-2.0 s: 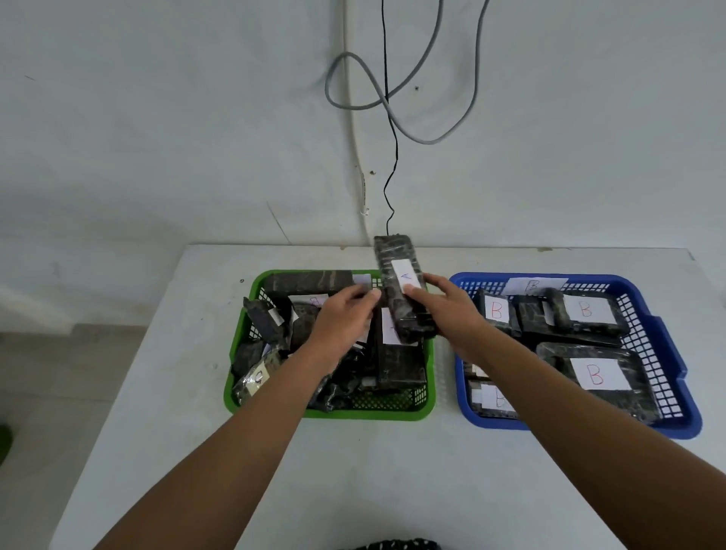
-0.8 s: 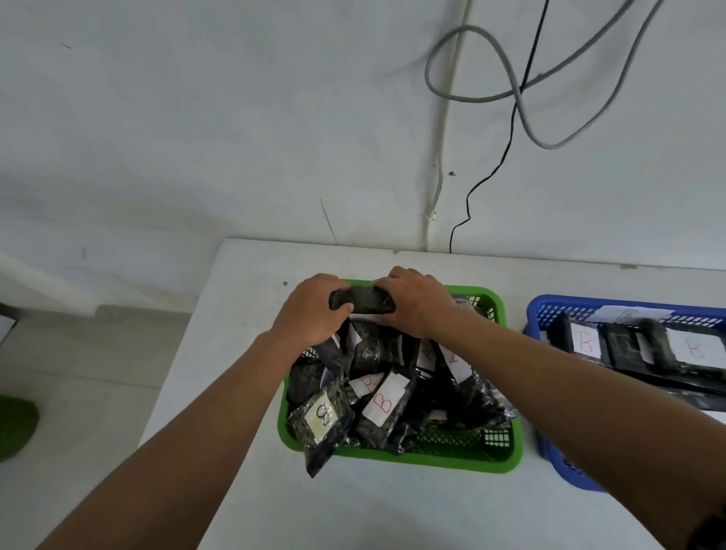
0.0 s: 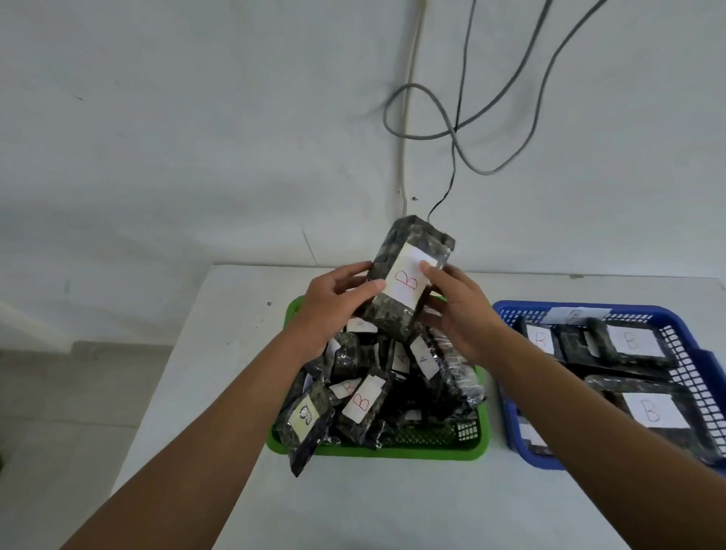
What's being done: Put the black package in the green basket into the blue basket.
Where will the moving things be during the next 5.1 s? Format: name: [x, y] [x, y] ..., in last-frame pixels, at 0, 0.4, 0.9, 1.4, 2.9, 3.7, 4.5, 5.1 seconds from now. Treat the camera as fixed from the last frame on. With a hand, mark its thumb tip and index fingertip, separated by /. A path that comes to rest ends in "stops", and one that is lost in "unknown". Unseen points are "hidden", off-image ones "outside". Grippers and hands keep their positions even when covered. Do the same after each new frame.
large black package with yellow-edged B label: [408, 276] [579, 311] [626, 336] [560, 331] stops
flat black package with red B label: [306, 347] [306, 347] [306, 347] [306, 347] [306, 350] [332, 339] [408, 293] [610, 386]
left hand: [382, 285]/[376, 266] [539, 299]/[510, 291] [519, 361]/[495, 348] [515, 368]/[520, 386] [292, 346]/[291, 336] [319, 335]/[320, 336] [380, 298]/[383, 301] [532, 379]/[528, 372]
right hand: [418, 269]/[418, 267] [609, 294]/[603, 285] [656, 327]/[671, 312] [589, 320]/[590, 306] [324, 364]/[326, 332] [354, 355]/[340, 331] [430, 287]/[432, 283] [628, 373]/[633, 367]

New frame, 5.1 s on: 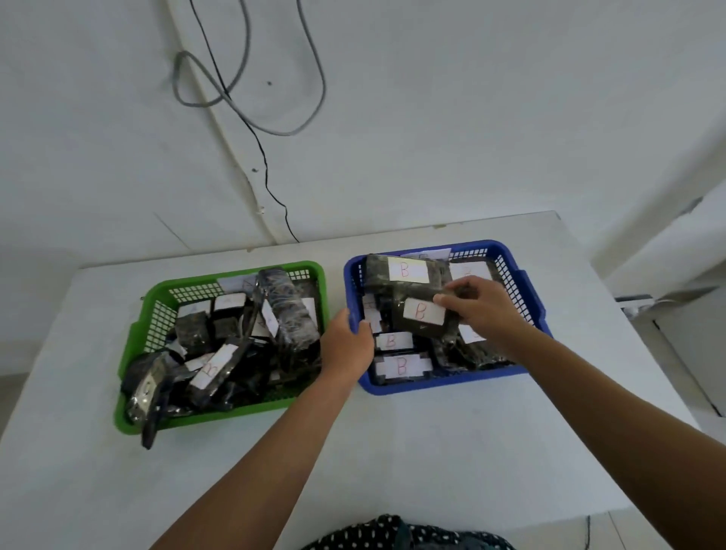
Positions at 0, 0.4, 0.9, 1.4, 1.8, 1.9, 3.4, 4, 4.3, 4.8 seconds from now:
flat black package with red B label: [423, 312] [401, 347] [401, 355] [389, 352] stops
black package with yellow B label: [149, 394] [149, 394] [149, 394] [149, 394] [149, 394] [149, 394] [149, 394] [151, 397] [137, 351] [183, 302]
left hand: [362, 318]/[365, 314] [362, 338]/[368, 353] [363, 336]/[370, 340] [243, 321]/[250, 312] [145, 341]/[146, 327] [146, 336]/[145, 319] [142, 334]/[138, 315] [130, 347]/[139, 334] [104, 329]/[126, 328] [167, 317]/[168, 314]
right hand: [437, 298]/[444, 292] [406, 330]/[404, 322] [406, 337]/[399, 326] [311, 317]/[306, 309] [176, 330]/[185, 313] [170, 329]/[187, 304] [187, 299]/[209, 288] [146, 384]/[169, 361] [146, 339]/[143, 319] [195, 294]/[208, 279]

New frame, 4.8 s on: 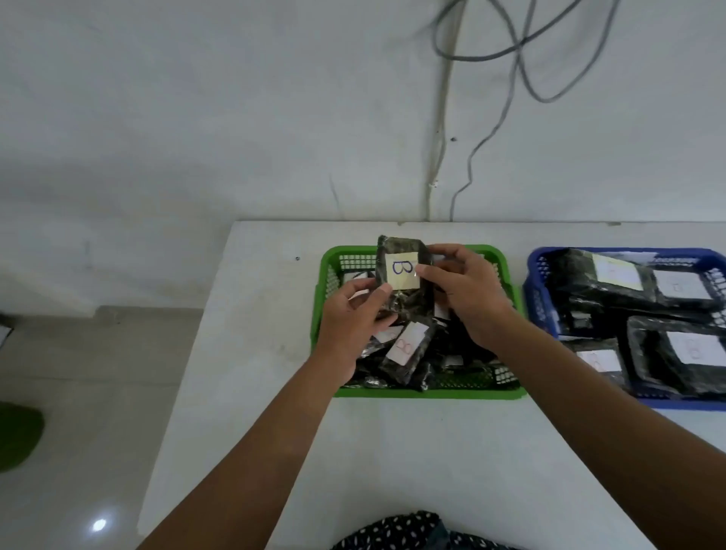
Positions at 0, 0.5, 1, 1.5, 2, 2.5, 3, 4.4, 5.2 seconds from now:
long shiny black package labeled A: [480, 295] [480, 295] [480, 295] [480, 295] [480, 295] [480, 295] [480, 295] [480, 295] [468, 281]
black package with yellow B label: [403, 274] [635, 300] [600, 359] [591, 370] [610, 360] [610, 360] [610, 360] hidden hidden
narrow black package with red B label: [407, 347] [407, 347] [407, 347] [407, 347] [407, 349] [406, 350] [419, 329] [615, 373] [627, 373]
left hand: [388, 288]/[383, 284] [601, 314]/[572, 291] [550, 351]/[554, 368] [558, 352]/[559, 355] [480, 344]/[476, 335] [405, 370]/[393, 340] [393, 337]/[391, 313] [557, 349]/[558, 347] [397, 332]/[384, 324]
right hand: [417, 268]/[424, 253] [664, 290]/[667, 277] [609, 338]/[594, 327] [600, 349]/[580, 331] [520, 318]/[506, 290] [425, 351]/[401, 323] [428, 349]/[413, 315] [630, 370]/[620, 342] [463, 306]/[470, 271]

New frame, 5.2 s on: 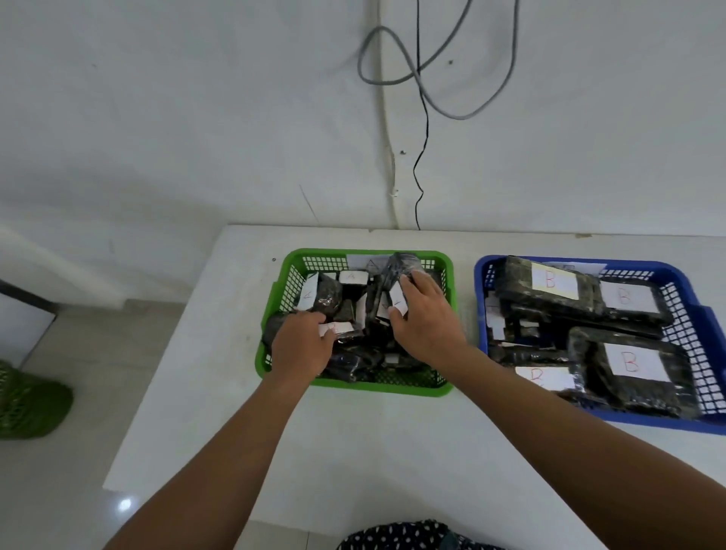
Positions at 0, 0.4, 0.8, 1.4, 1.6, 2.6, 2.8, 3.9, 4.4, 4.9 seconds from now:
long shiny black package labeled A: [403, 284] [396, 284] [402, 285] [417, 301] [417, 301] [417, 301] [417, 301] [366, 289] [339, 288] [351, 282]
slim black package with red B label: [337, 330] [339, 332] [350, 306] [623, 342] [686, 362] [666, 388] [649, 383] stops
left hand: [331, 326]/[325, 320] [337, 347]/[332, 321] [348, 323]/[342, 297] [614, 351]/[601, 318] [658, 373]/[620, 324] [621, 424]/[621, 402] [583, 381]/[577, 353] [337, 295]/[330, 278] [328, 272]/[327, 262] [335, 301]/[324, 289]
right hand: [391, 306]/[405, 274] [403, 309]/[407, 272] [407, 303]/[414, 273] [639, 330]/[633, 311] [715, 354]/[707, 344] [692, 390]/[685, 357] [652, 368]/[650, 334] [378, 308]/[395, 264] [363, 291]/[377, 264] [383, 282]/[396, 263]

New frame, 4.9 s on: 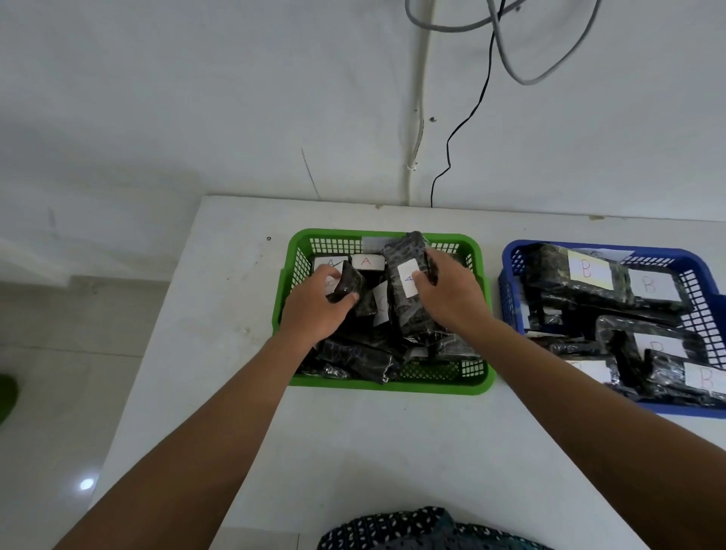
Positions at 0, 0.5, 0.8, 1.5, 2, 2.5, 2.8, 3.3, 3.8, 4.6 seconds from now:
long shiny black package labeled A: [411, 284] [384, 290] [384, 290] [384, 290] [407, 283] [420, 279] [382, 245] [345, 237] [332, 242] [327, 247]
medium black package with dark A label: [357, 359] [347, 355] [352, 354] [358, 318] [416, 273] [466, 288] [436, 270] [407, 268] stops
flat black package with red A label: hidden hidden hidden hidden hidden hidden [364, 345] [364, 345] [357, 338] [399, 308]
left hand: [357, 293]/[342, 278] [343, 302]/[331, 266] [330, 326]/[327, 292] [337, 306]/[331, 294] [383, 297]/[371, 286] [419, 299]/[399, 270] [366, 283]/[356, 249] [328, 278]/[329, 239] [331, 279]/[313, 234] [391, 333]/[382, 289]
right hand: [414, 272]/[424, 249] [373, 367]/[359, 346] [377, 371]/[350, 328] [380, 275]/[375, 280] [445, 257]/[447, 244] [499, 263]/[490, 258] [468, 250]/[469, 231] [424, 246]/[429, 238] [373, 358]/[374, 338] [434, 286]/[431, 275]

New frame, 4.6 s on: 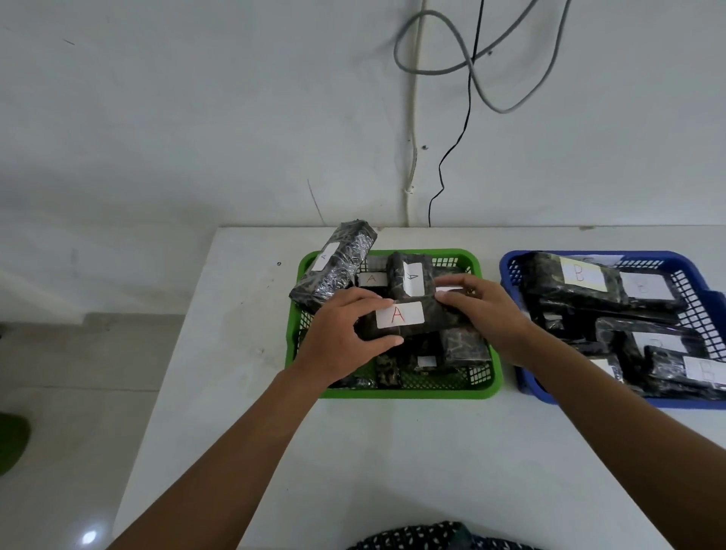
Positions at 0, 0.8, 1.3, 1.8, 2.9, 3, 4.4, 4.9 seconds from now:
flat black package with red A label: [405, 315] [473, 309] [469, 311] [464, 308] stops
tiny black package with red B label: hidden hidden hidden hidden [368, 358] [371, 346] [649, 324] [647, 321]
left hand: [399, 339]/[388, 299] [457, 355]/[434, 337] [454, 359]/[450, 347] [388, 351]/[384, 335] [289, 345]/[300, 350] [289, 344]/[298, 346] [559, 329]/[538, 301] [522, 321]/[505, 300]
right hand: [437, 294]/[432, 284] [473, 259]/[472, 259] [455, 271]/[455, 257] [418, 312]/[413, 301] [383, 326]/[375, 324] [387, 315]/[388, 309] [653, 313]/[646, 293] [640, 311]/[624, 305]

